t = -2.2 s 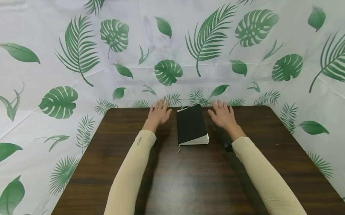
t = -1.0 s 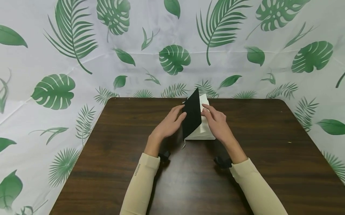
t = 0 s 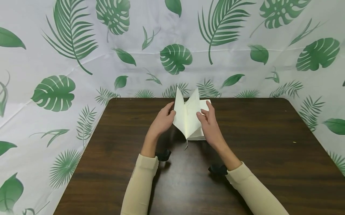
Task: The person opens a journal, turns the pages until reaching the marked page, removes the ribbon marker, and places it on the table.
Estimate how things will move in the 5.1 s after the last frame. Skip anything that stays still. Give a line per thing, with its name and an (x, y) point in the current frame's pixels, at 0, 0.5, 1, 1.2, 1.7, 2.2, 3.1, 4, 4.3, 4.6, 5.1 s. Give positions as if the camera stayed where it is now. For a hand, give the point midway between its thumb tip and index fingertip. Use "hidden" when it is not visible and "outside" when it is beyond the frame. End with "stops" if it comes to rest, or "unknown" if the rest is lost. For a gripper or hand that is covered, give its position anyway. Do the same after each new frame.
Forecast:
left hand: (176, 105) (178, 105) (170, 111) (166, 115) (163, 117) (168, 115) (165, 116) (164, 116) (165, 117) (165, 116) (170, 116)
right hand: (204, 106) (182, 121) (194, 114) (212, 107) (188, 125) (178, 134) (202, 132) (203, 131) (204, 125) (206, 114) (180, 133)

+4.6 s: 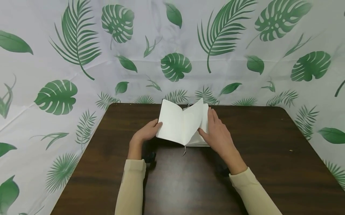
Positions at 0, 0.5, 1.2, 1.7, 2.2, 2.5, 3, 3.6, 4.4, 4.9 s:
right hand: (205, 120) (179, 138) (191, 139) (198, 140) (199, 140) (205, 132) (204, 121) (179, 139) (193, 123) (197, 125)

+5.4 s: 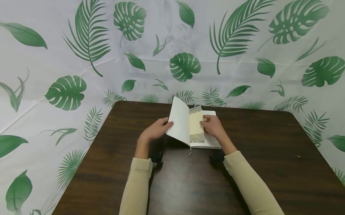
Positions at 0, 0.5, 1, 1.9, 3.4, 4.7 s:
cream bookmark with patterned ends: (196, 124) (206, 118) (223, 117) (226, 125) stops
right hand: (203, 119) (213, 113) (230, 111) (236, 119) (197, 138) (207, 142)

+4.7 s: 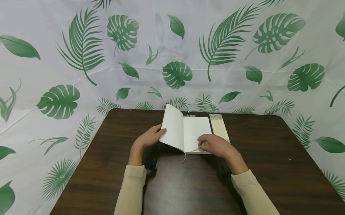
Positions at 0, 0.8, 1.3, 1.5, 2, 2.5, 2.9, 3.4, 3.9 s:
right hand: (201, 147) (203, 126) (182, 139) (178, 142) (183, 141) (194, 145) (198, 146) (201, 148) (203, 148)

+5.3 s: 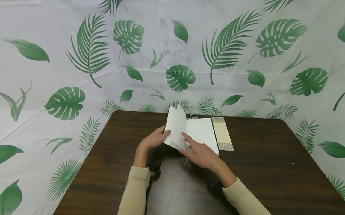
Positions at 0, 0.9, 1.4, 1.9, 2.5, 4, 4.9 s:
right hand: (182, 141) (191, 147) (202, 149) (202, 150) (205, 148) (185, 146) (197, 147)

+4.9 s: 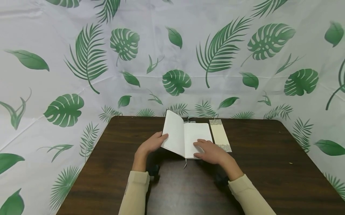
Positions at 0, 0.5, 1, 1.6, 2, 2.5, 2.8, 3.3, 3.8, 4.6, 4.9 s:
right hand: (195, 150) (198, 151) (199, 151) (201, 152) (201, 152) (204, 150) (207, 141) (196, 134) (184, 149) (191, 150) (198, 148)

